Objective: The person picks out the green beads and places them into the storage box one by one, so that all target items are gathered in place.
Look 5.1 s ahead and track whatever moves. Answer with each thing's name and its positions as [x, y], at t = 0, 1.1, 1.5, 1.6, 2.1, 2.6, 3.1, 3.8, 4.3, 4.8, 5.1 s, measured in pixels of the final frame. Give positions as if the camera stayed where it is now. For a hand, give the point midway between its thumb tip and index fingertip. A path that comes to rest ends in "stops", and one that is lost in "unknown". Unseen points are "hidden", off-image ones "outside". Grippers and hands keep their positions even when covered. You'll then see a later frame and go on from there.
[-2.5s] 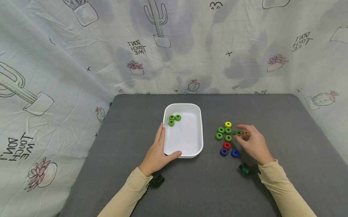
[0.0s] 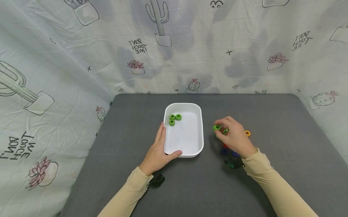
green bead: [216, 128] [187, 117] [182, 117] [180, 118] [179, 120] [178, 121] stops
right hand: [214, 129] [184, 119] [178, 117] [176, 118] [176, 120] [176, 122] [175, 121] [181, 115] [189, 119] [204, 126] [213, 128]

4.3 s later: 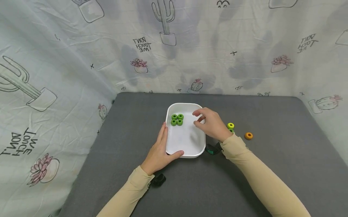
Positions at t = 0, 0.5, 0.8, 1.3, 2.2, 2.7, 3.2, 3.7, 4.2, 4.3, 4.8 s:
right hand: [192, 120] [207, 127] [216, 129] [226, 134] [229, 138] [231, 139] [230, 139] [231, 138] [232, 135] [231, 134] [229, 134]

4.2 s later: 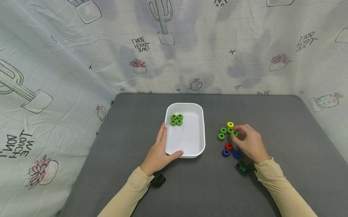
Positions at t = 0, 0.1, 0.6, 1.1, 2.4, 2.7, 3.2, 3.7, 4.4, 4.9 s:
green bead: [234, 134] [234, 133] [232, 132] [225, 129] [196, 122] [190, 118] [182, 118] [173, 122] [172, 126] [172, 127]
right hand: [232, 134] [231, 134] [229, 133] [221, 130] [194, 123] [188, 120] [179, 119] [171, 123] [169, 127] [170, 127]

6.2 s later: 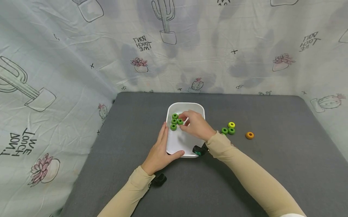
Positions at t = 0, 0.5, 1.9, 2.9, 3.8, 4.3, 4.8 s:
green bead: [222, 136] [222, 136] [222, 136] [221, 137] [219, 131] [210, 127] [199, 123]
right hand: [178, 123] [189, 126] [220, 133] [220, 138] [217, 132] [208, 128] [197, 124]

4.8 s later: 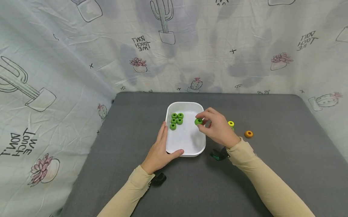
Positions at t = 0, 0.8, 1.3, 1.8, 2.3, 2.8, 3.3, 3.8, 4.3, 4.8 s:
green bead: [198, 122] [183, 117] [180, 121] [181, 125] stops
right hand: [196, 123] [180, 118] [176, 123] [176, 126] [176, 126] [177, 125] [178, 120] [188, 121] [204, 122] [215, 126]

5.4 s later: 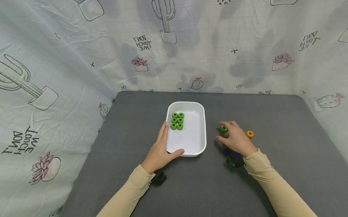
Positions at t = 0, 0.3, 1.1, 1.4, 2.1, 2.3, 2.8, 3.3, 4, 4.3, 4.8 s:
green bead: [223, 128] [223, 130] [223, 133] [222, 133] [217, 129] [215, 128] [209, 127] [202, 125] [189, 123] [183, 122] [175, 125]
right hand: [218, 131] [217, 132] [219, 135] [219, 135] [213, 129] [212, 129] [207, 128] [199, 127] [186, 124] [180, 123] [173, 126]

